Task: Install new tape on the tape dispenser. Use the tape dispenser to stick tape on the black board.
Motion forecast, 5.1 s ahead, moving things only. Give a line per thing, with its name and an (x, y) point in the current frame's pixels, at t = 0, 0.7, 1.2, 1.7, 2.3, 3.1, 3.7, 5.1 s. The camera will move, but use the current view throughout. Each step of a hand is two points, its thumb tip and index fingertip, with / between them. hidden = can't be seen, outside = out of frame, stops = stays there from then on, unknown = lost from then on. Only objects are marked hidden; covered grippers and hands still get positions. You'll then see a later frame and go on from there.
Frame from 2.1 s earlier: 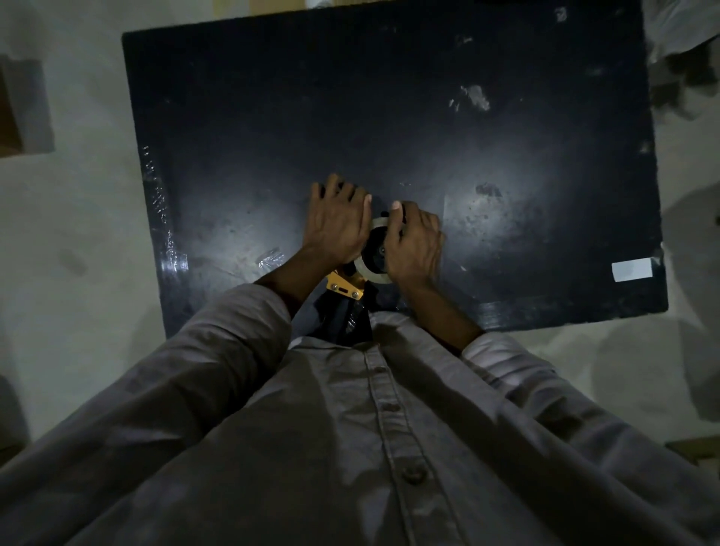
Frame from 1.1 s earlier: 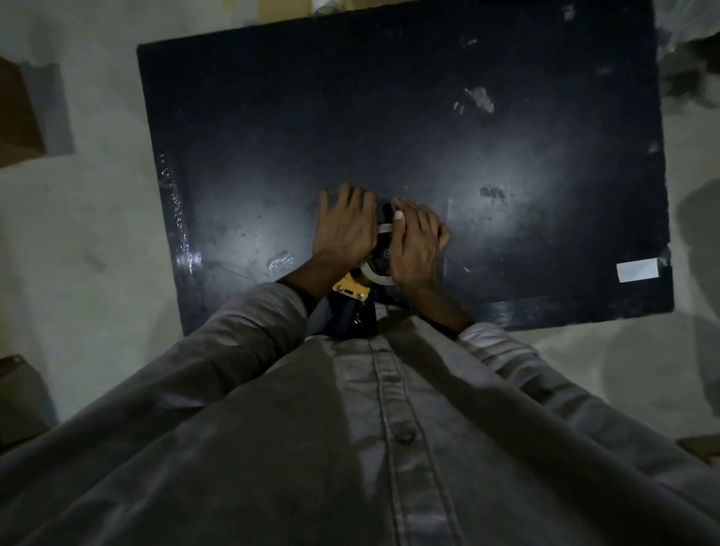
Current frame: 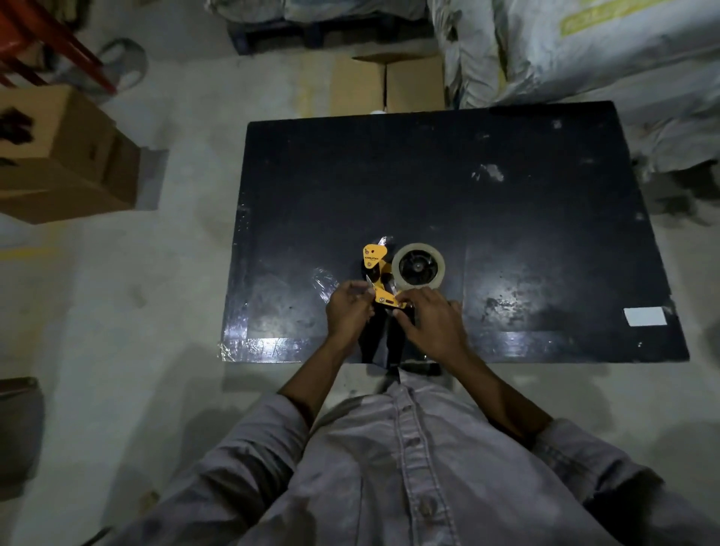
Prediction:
roll of clear packing tape: (417, 267) (417, 267) (417, 269) (417, 269) (417, 269) (414, 267) (395, 252) (383, 248)
left hand: (370, 290)/(370, 286) (366, 279)/(365, 273) (379, 286)/(366, 273) (391, 279)/(386, 284) (389, 276)/(389, 275) (379, 278)/(374, 281) (370, 272)/(364, 274) (363, 273)/(363, 280)
right hand: (399, 308)/(402, 294) (395, 300)/(406, 295) (429, 275)/(430, 267) (421, 298)/(416, 282) (421, 298)/(416, 280) (386, 307)/(392, 324) (393, 297)/(400, 306) (402, 289)/(405, 306)

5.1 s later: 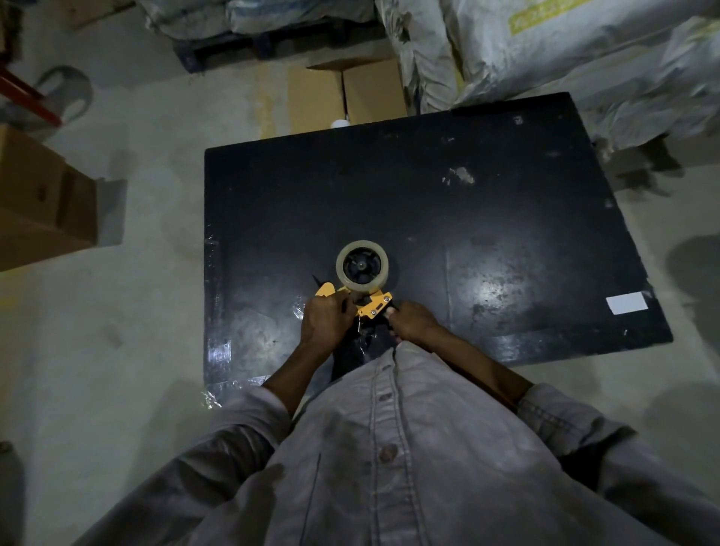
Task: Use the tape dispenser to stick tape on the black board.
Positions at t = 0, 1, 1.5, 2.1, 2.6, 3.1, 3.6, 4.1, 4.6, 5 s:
yellow and black tape dispenser: (363, 305) (359, 308) (357, 308) (353, 315) (346, 303) (349, 302) (355, 301) (359, 301) (354, 303) (352, 307)
roll of clear packing tape: (362, 266) (357, 266) (345, 269) (345, 274) (343, 262) (345, 262) (345, 262) (344, 263) (343, 266) (344, 269)
left hand: (345, 295)/(345, 301) (333, 344)/(331, 347) (322, 338)/(323, 337) (319, 347)/(322, 348) (341, 347)/(353, 338) (335, 298)/(308, 268) (337, 286)/(325, 291) (344, 307)/(338, 306) (344, 313)/(340, 305) (347, 315)/(339, 323)
right hand: (387, 305)/(392, 321) (391, 298)/(397, 308) (389, 292)/(397, 297) (360, 332)/(374, 285) (351, 318)/(373, 280) (355, 319)/(373, 276) stops

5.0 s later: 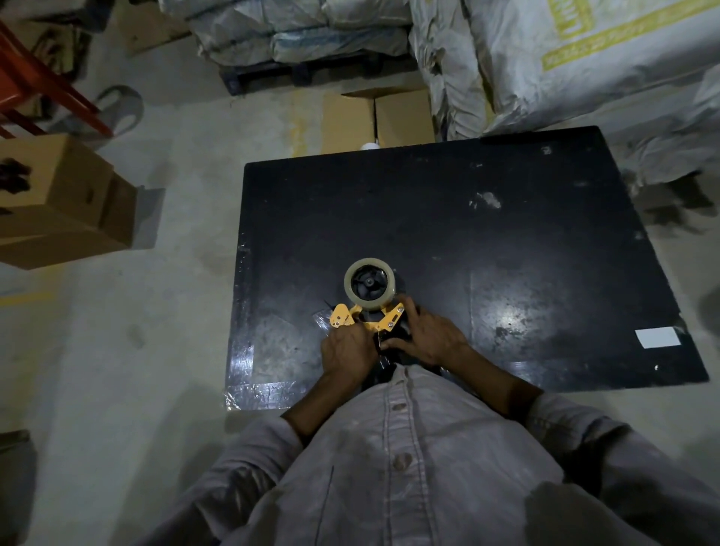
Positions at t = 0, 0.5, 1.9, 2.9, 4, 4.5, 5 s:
yellow and black tape dispenser: (375, 321) (373, 326) (375, 334) (386, 334) (470, 287) (456, 295) (448, 304)
roll of clear packing tape: (369, 283) (370, 285) (373, 292) (387, 293) (490, 245) (464, 263) (446, 276)
left hand: (369, 328)/(361, 336) (367, 334)/(362, 339) (332, 347)/(333, 351) (343, 348)/(349, 354) (423, 276)/(425, 285) (423, 282)/(415, 291) (412, 279)/(398, 281)
right hand: (380, 336)/(399, 293) (380, 341)/(395, 295) (393, 347)/(406, 326) (406, 313)/(397, 341) (492, 279)/(484, 317) (472, 296)/(470, 321) (454, 309)/(452, 318)

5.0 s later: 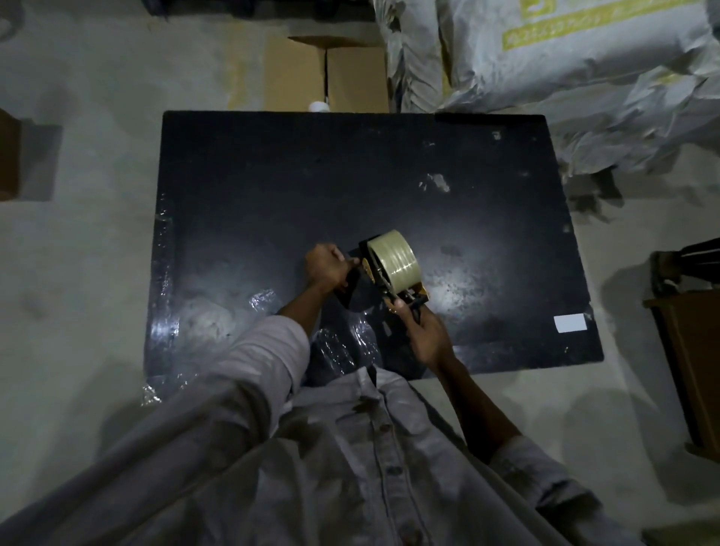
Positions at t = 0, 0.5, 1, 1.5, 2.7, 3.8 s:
yellow and black tape dispenser: (393, 289) (393, 294) (411, 323) (437, 378) (461, 467) (371, 286)
roll of clear packing tape: (393, 261) (393, 264) (412, 298) (443, 355) (488, 447) (335, 297)
left hand: (358, 260)/(343, 262) (351, 257)/(338, 262) (355, 309)/(364, 274) (374, 322)/(392, 285) (393, 384)/(404, 350) (295, 325)/(286, 300)
right hand: (398, 296)/(395, 302) (398, 301)/(396, 311) (419, 335)/(417, 342) (449, 392)/(445, 405) (473, 483)/(457, 512) (370, 314)/(405, 299)

